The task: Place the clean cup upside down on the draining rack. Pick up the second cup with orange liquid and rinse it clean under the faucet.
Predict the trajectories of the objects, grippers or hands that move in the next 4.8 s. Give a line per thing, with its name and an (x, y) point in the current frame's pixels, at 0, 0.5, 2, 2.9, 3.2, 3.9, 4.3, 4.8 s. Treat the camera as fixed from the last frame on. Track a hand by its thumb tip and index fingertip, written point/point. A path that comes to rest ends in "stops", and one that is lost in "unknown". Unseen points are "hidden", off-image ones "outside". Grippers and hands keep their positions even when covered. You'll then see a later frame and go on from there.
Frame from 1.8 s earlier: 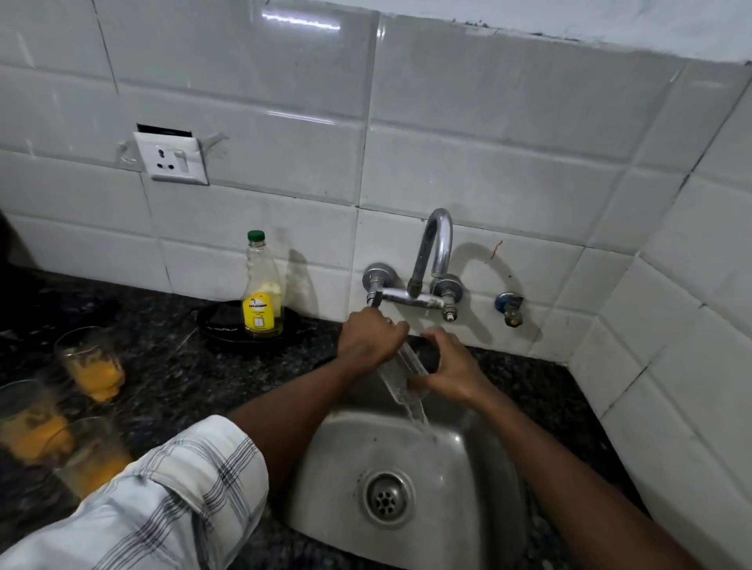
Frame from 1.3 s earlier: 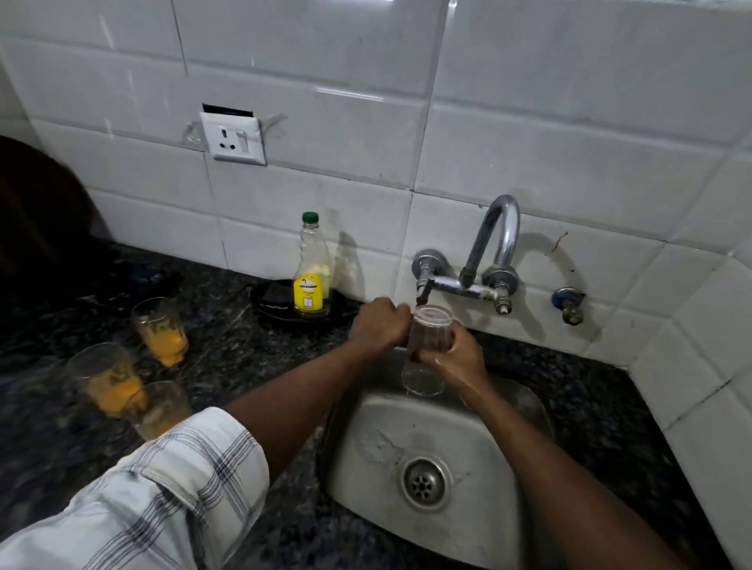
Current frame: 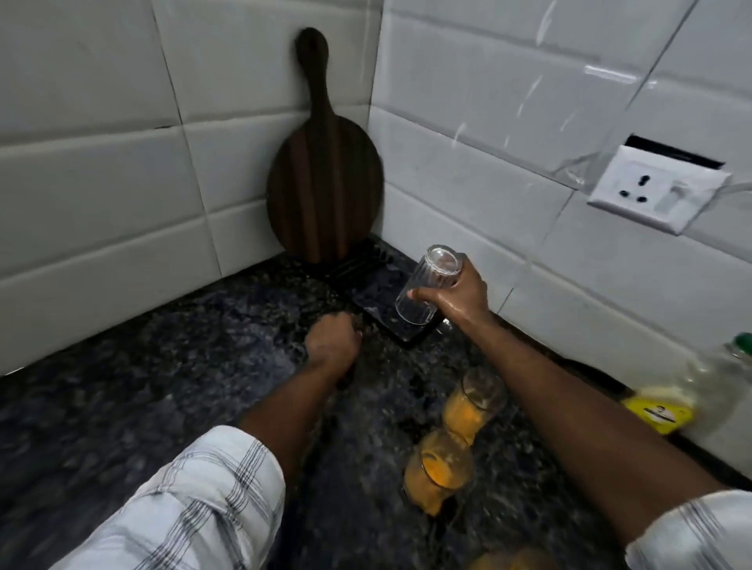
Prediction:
clear ribbed drinking glass: (428, 284) (380, 263) (376, 276) (376, 276) (376, 276) hidden hidden hidden
clear ribbed drinking glass: (472, 405) (472, 405) (471, 410) outside outside outside outside outside
left hand: (361, 330)/(343, 330) (357, 337)/(337, 316) (463, 379)/(446, 402) outside outside outside outside outside
right hand: (408, 294)/(438, 262) (364, 272)/(387, 243) (499, 356)/(489, 363) outside outside outside outside outside

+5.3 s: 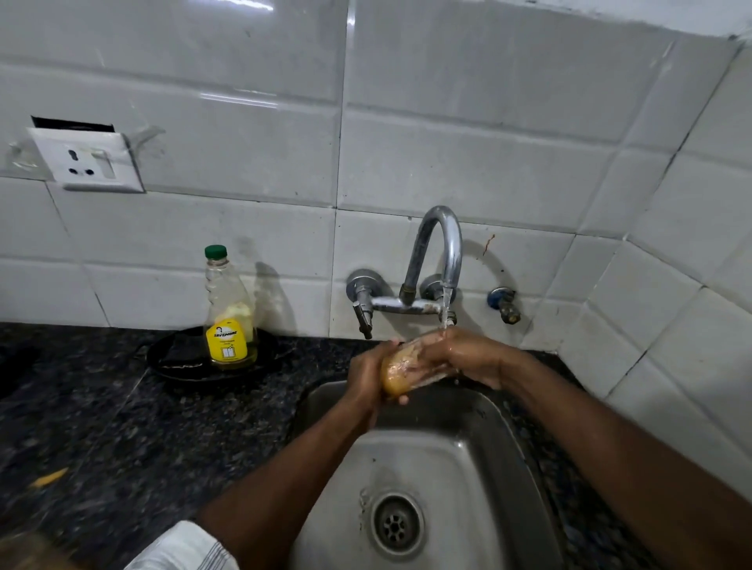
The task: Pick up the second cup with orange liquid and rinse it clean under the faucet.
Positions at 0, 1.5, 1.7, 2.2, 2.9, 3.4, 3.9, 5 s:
clear ribbed drinking glass: (416, 364) (416, 349) (412, 353) (421, 342) (415, 346) (407, 356) (416, 349) (422, 342)
left hand: (398, 344)/(409, 359) (388, 318)/(396, 332) (396, 335)/(414, 364) (388, 313)/(396, 325) (392, 314)/(396, 330) (392, 337)/(404, 367) (388, 321)/(394, 332) (392, 316)/(398, 324)
right hand: (416, 363)/(411, 358) (435, 369)/(410, 365) (437, 372)/(417, 373) (432, 367)/(407, 366) (427, 373)/(400, 365) (422, 380)/(399, 372) (414, 365)/(400, 358) (418, 362)/(398, 349)

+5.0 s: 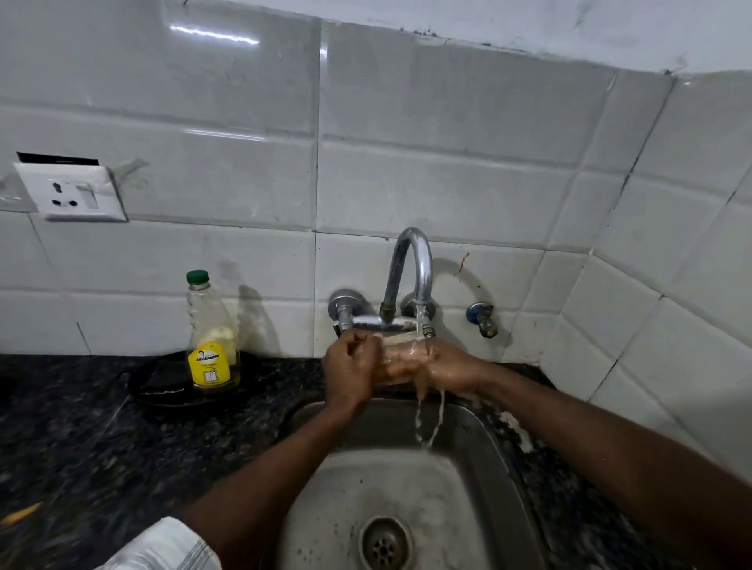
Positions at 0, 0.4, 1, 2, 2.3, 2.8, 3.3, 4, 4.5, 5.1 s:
clear ribbed drinking glass: (399, 358) (387, 375) (392, 388) (386, 401) (381, 400) (381, 401) (389, 389) (386, 396) (401, 388) (386, 389)
left hand: (370, 334)/(376, 342) (363, 347)/(369, 364) (370, 363)/(371, 378) (364, 369)/(370, 384) (363, 364)/(368, 383) (361, 373)/(368, 390) (371, 370)/(375, 377) (371, 376)/(388, 398) (378, 363)/(380, 375) (371, 366)/(381, 388)
right hand: (395, 378)/(376, 366) (400, 406)/(365, 387) (394, 419)/(367, 404) (402, 439)/(368, 406) (398, 435)/(357, 406) (406, 424)/(360, 406) (396, 348)/(386, 380) (391, 360)/(390, 393) (407, 353)/(395, 377) (396, 356)/(391, 384)

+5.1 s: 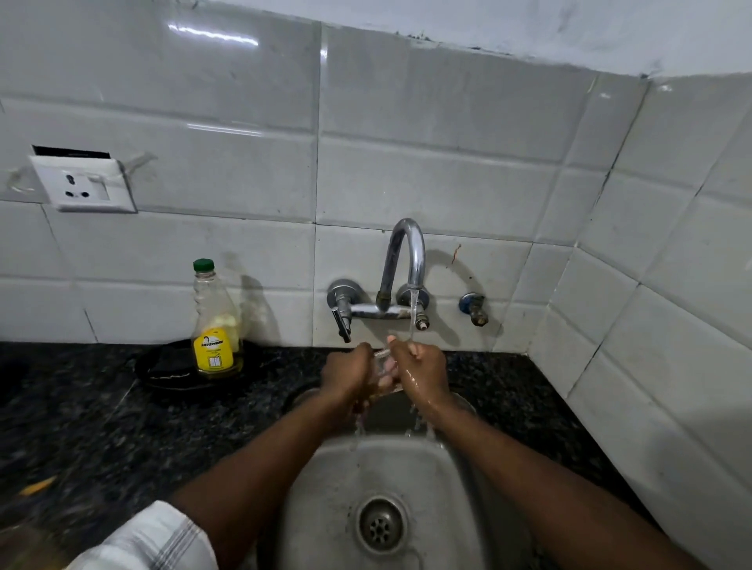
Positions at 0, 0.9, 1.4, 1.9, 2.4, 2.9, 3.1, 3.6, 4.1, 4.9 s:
clear ribbed drinking glass: (382, 369) (377, 361) (378, 364) (381, 358) (386, 358) (389, 353) (385, 360) (399, 364) (408, 379) (389, 335)
left hand: (368, 348)/(378, 368) (357, 333)/(365, 354) (360, 336)/(370, 355) (364, 328)/(375, 347) (370, 333)/(384, 354) (368, 331)/(374, 348) (370, 333)/(382, 354) (371, 350)/(388, 374) (419, 328)/(409, 335) (372, 308)/(374, 316)
right hand: (392, 338)/(387, 363) (380, 327)/(379, 353) (385, 329)/(383, 357) (381, 320)/(384, 346) (395, 316)/(395, 346) (391, 311)/(389, 340) (392, 319)/(392, 347) (377, 338)/(394, 351) (415, 348)/(398, 364) (404, 300)/(396, 319)

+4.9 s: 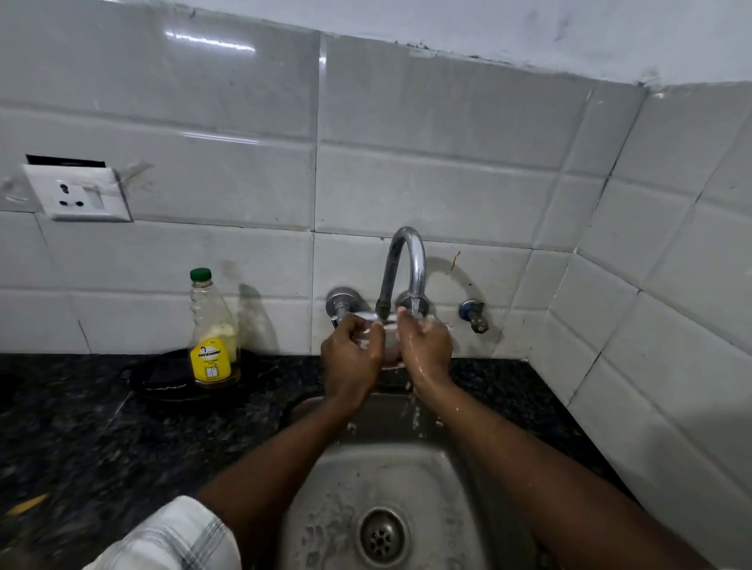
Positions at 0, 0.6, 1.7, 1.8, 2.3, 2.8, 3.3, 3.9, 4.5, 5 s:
clear ribbed drinking glass: (389, 344) (389, 349) (401, 380) (405, 378) (399, 366) (395, 360) (402, 357) (409, 354) (399, 344) (411, 358)
left hand: (372, 318)/(375, 326) (364, 318)/(372, 333) (402, 335)/(389, 341) (403, 331)/(393, 346) (401, 319)/(389, 334) (398, 318)/(394, 334) (405, 326)/(398, 333) (393, 349)/(431, 370) (380, 309)/(388, 320) (423, 324)/(420, 321)
right hand: (404, 309)/(396, 328) (403, 310)/(396, 340) (413, 378)/(409, 370) (399, 394)/(404, 352) (384, 384)/(397, 349) (387, 385)/(392, 346) (379, 386)/(386, 354) (385, 348)/(416, 319) (410, 316)/(405, 322) (394, 377)/(390, 348)

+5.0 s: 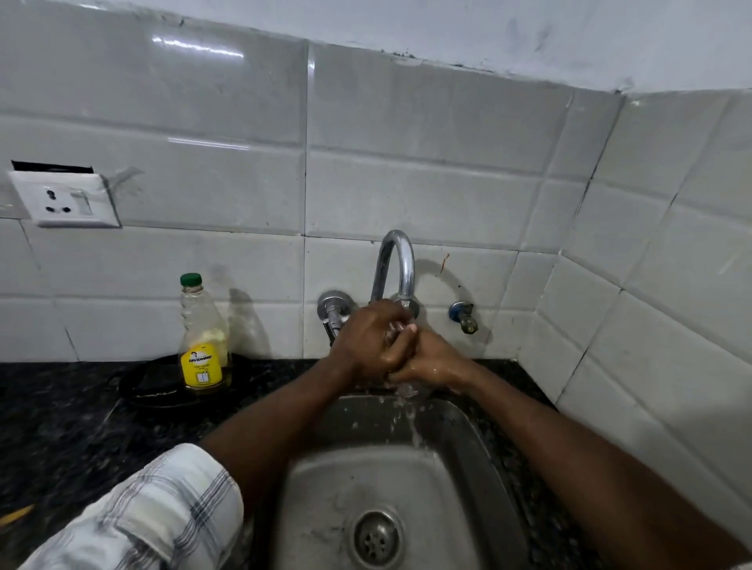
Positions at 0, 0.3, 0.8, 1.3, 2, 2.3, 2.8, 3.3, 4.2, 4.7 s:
clear ribbed drinking glass: (402, 358) (395, 354) (395, 359) (401, 366) (397, 362) (396, 361) (401, 369) (383, 367) (370, 367) (388, 354)
left hand: (413, 325)/(410, 322) (401, 325)/(394, 336) (404, 332)/(397, 338) (409, 325)/(403, 344) (367, 370)/(375, 392) (375, 366)/(391, 395) (408, 320)/(393, 321) (364, 321)/(367, 334) (355, 353)/(365, 366) (333, 325)/(322, 336)
right hand: (386, 378)/(381, 349) (385, 386)/(387, 356) (380, 394)/(386, 360) (373, 394)/(398, 330) (374, 354)/(405, 334) (368, 353)/(401, 323) (412, 348)/(401, 362) (389, 351)/(373, 356) (380, 388)/(354, 376) (394, 360)/(397, 361)

